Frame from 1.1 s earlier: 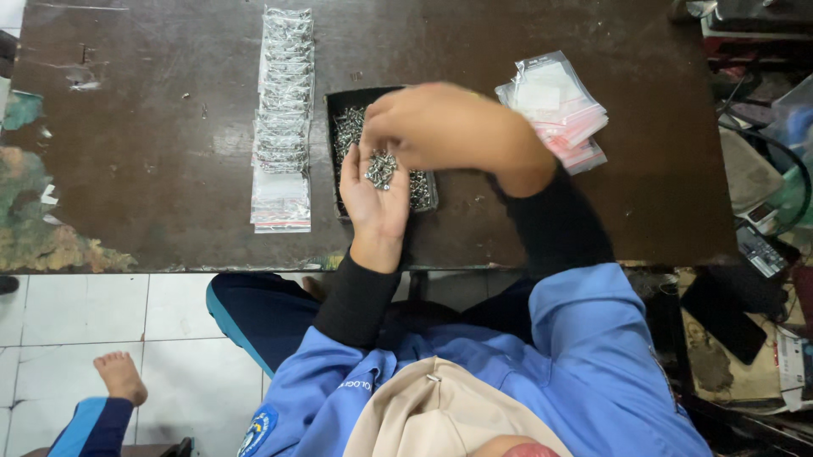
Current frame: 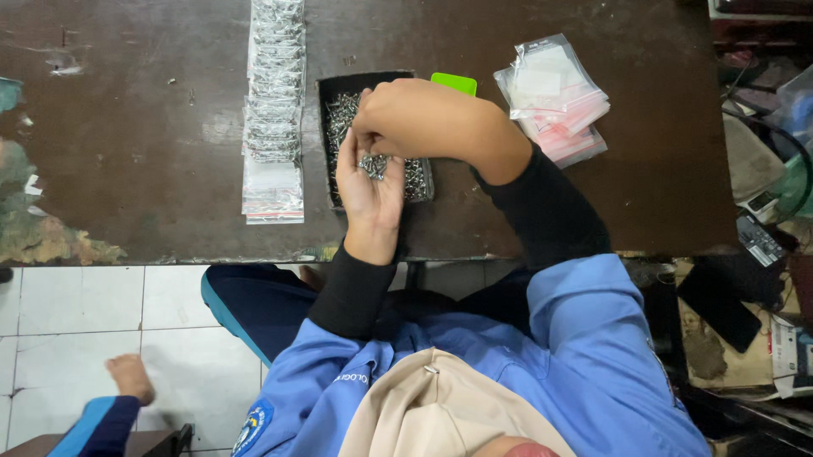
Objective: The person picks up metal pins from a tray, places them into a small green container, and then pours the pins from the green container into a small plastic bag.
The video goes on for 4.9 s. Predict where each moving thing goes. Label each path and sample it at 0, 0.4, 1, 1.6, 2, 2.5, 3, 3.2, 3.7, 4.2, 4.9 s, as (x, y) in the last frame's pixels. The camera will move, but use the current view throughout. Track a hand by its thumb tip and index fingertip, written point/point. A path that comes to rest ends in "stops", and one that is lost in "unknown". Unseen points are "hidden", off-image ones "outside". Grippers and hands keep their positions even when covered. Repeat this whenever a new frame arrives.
left hand: (353, 127)/(366, 97) (351, 129)/(366, 94) (354, 133)/(360, 96) (355, 127)/(365, 93) (353, 128)/(366, 94) (347, 132)/(355, 117) (344, 136)/(356, 121) (349, 131)/(365, 97) (348, 133)/(361, 105) (350, 133)/(365, 114) (353, 132)/(366, 113)
right hand: (385, 137)/(400, 145) (466, 85)/(454, 80) (383, 144)/(384, 156) (381, 150)/(388, 153) (420, 105)/(425, 108) (363, 135)/(362, 135) (373, 153)/(372, 146) (399, 123)/(399, 118) (382, 123)/(368, 134) (392, 130)/(384, 143) (386, 129)/(387, 134)

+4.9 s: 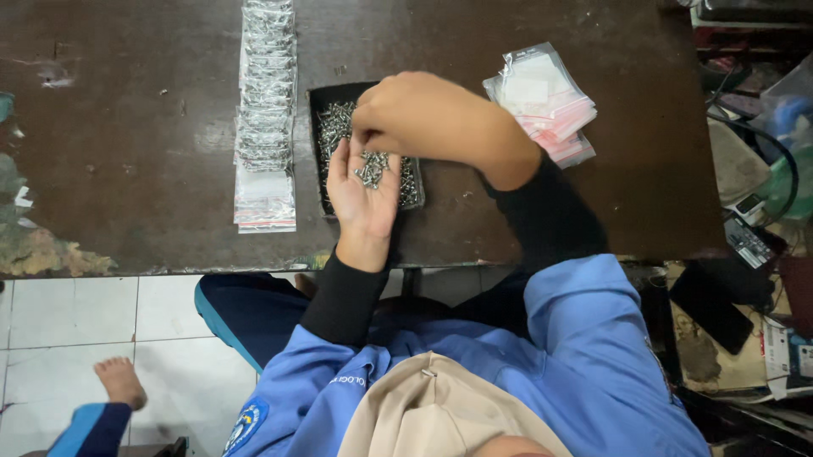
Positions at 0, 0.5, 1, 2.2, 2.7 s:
left hand: (344, 142)/(357, 123) (341, 142)/(355, 106) stops
right hand: (376, 139)/(378, 144) (388, 131)/(370, 106) (381, 165)/(379, 161) (367, 171)/(371, 164) (370, 170)/(368, 160)

